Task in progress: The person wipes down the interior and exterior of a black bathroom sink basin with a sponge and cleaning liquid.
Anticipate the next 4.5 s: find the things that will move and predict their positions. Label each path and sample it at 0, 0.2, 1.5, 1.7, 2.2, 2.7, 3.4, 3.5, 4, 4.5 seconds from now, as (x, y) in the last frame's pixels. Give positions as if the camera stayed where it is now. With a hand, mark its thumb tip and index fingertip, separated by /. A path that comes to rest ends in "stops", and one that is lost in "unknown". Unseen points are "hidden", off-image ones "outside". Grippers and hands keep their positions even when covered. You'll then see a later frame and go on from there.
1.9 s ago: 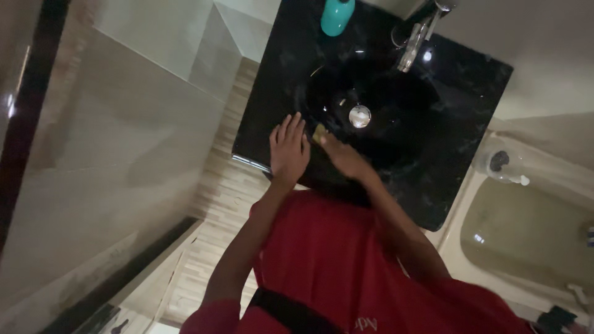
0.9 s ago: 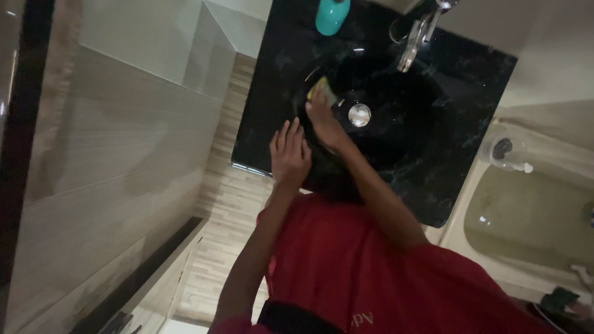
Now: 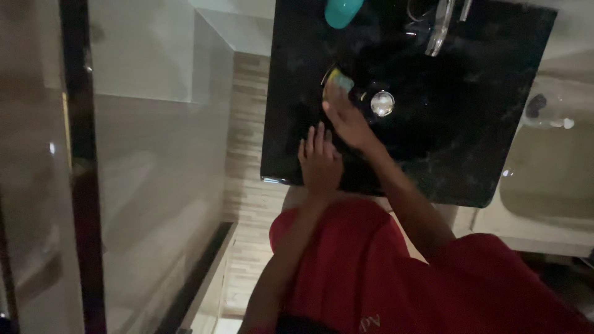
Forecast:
yellow and green sponge: (338, 83) (330, 102) (330, 95) (344, 84) (354, 63) (354, 78) (334, 87) (359, 52) (332, 113) (409, 145)
left hand: (333, 149)/(327, 133) (334, 149)/(327, 134) (337, 150)/(325, 131) (333, 149)/(326, 133) (334, 149)/(328, 132) (329, 147)/(327, 134) (329, 143)/(326, 130) (329, 144)/(326, 130) (330, 142)/(325, 128) (353, 139)/(345, 128)
right hand: (326, 103)/(332, 84) (324, 120)/(326, 107) (315, 112)/(328, 95) (326, 94)/(332, 99) (329, 89)/(339, 61) (352, 101)/(344, 79) (345, 91)/(345, 82) (369, 59)/(371, 54) (339, 117)/(339, 114) (410, 157)/(413, 144)

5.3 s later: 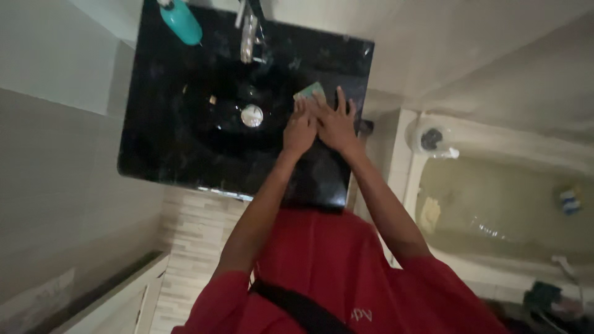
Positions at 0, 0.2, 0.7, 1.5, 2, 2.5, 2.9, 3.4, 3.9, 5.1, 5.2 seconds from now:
yellow and green sponge: (310, 96) (313, 112) (308, 111) (234, 137) (210, 138) (209, 125) (194, 107) (188, 93) (186, 111) (183, 92) (177, 115)
left hand: (314, 112)/(306, 97) (313, 133)/(310, 123) (308, 127)/(306, 122) (233, 148)/(232, 148) (210, 157)/(210, 160) (213, 145)/(212, 143) (192, 128)/(201, 122) (181, 112)/(183, 97) (187, 136)/(191, 119) (158, 114)/(153, 96) (158, 115)/(153, 97)
right hand: (315, 121)/(309, 102) (317, 140)/(311, 117) (310, 138)/(305, 112) (227, 153)/(232, 145) (199, 165)/(206, 141) (195, 154)/(204, 131) (184, 141)/(194, 127) (181, 134)/(184, 104) (184, 128)/(193, 123) (183, 95)/(187, 85) (183, 114)/(183, 105)

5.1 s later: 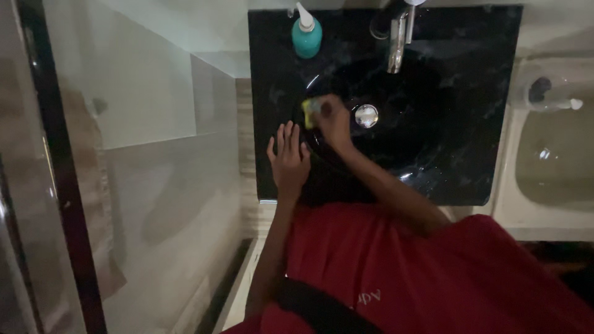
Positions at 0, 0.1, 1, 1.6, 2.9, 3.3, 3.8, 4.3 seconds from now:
yellow and green sponge: (313, 112) (311, 137) (308, 114) (323, 78) (331, 83) (392, 104) (366, 166) (381, 164)
left hand: (301, 143)/(295, 126) (302, 144)/(296, 127) (304, 143)/(295, 126) (303, 144)/(292, 127) (296, 146)/(284, 128) (300, 147)/(285, 129) (363, 173)/(360, 164) (374, 176)/(366, 167)
right hand: (313, 116)/(315, 104) (317, 135)/(315, 126) (311, 111)/(313, 103) (322, 84)/(324, 77) (351, 78)/(349, 79) (387, 110)/(390, 102) (362, 172)/(355, 161) (392, 171)/(388, 159)

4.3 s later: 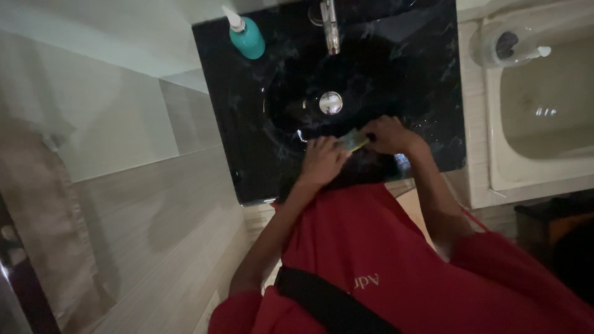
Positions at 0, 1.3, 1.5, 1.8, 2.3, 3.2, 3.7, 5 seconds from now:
yellow and green sponge: (353, 141) (324, 153) (317, 129) (329, 146) (316, 130) (295, 33) stops
teal pump soap bottle: (246, 37) (246, 37) (246, 37) (246, 37) (246, 37) (254, 38) (330, 117) (331, 129)
left hand: (348, 155)/(340, 147) (286, 137)/(280, 125) (289, 136)/(282, 126) (292, 135)/(283, 125) (293, 134)/(284, 125) (275, 46)/(235, 29) (342, 124)/(324, 101) (325, 111)/(324, 110)
right hand: (366, 146)/(360, 136) (325, 150)/(323, 141) (316, 130)/(318, 121) (321, 142)/(327, 142) (315, 129)/(322, 127) (296, 56)/(301, 33) (339, 102)/(325, 100) (333, 104)/(324, 111)

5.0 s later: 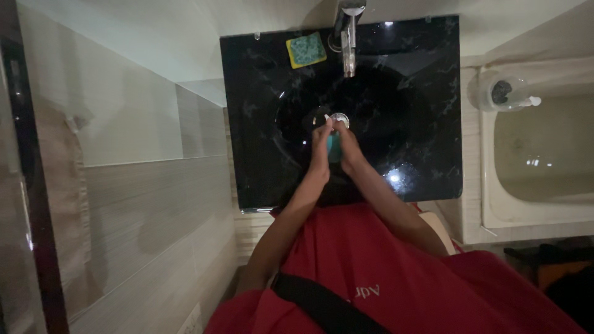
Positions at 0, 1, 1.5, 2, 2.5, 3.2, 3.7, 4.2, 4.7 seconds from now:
yellow and green sponge: (306, 50) (306, 50) (306, 50) (304, 51) (303, 79) (324, 141) (370, 149) (371, 149) (415, 125)
teal pump soap bottle: (332, 144) (335, 145) (329, 141) (259, 86) (256, 80) (261, 75) stops
left hand: (328, 126)/(327, 125) (331, 127)/(332, 124) (328, 121)/(325, 122) (276, 82)/(250, 69) (278, 82)/(235, 72) (283, 140)/(266, 124) (285, 141)/(269, 125) (325, 166)/(311, 152) (381, 169)/(362, 156)
right hand: (336, 121)/(326, 126) (343, 125)/(331, 127) (337, 117)/(323, 122) (291, 71)/(299, 39) (304, 85)/(304, 69) (319, 137)/(323, 133) (345, 161)/(352, 154) (349, 167)/(358, 148) (405, 146)/(406, 129)

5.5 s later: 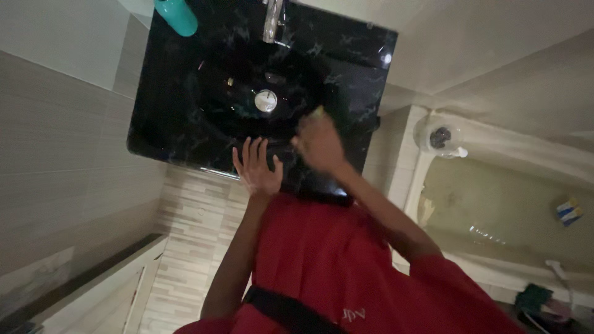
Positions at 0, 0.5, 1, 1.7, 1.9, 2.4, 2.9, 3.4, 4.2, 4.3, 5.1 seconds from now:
yellow and green sponge: (316, 116) (327, 106) (305, 117) (229, 108) (203, 103) (223, 125) (259, 132) (241, 135) (186, 95) (187, 113) (212, 56)
left hand: (275, 154)/(265, 138) (275, 152)/(264, 135) (249, 146)/(247, 134) (196, 130)/(192, 112) (200, 135)/(189, 115) (196, 131)/(191, 120) (195, 133)/(184, 121) (194, 132)/(186, 122) (167, 115)/(161, 111) stops
right hand: (294, 140)/(298, 126) (305, 130)/(308, 116) (287, 138)/(288, 124) (213, 113)/(222, 97) (192, 118)/(202, 102) (205, 135)/(225, 131) (239, 139)/(256, 131) (241, 141)/(236, 130) (182, 88)/(188, 83) (185, 104)/(187, 97) (213, 47)/(220, 46)

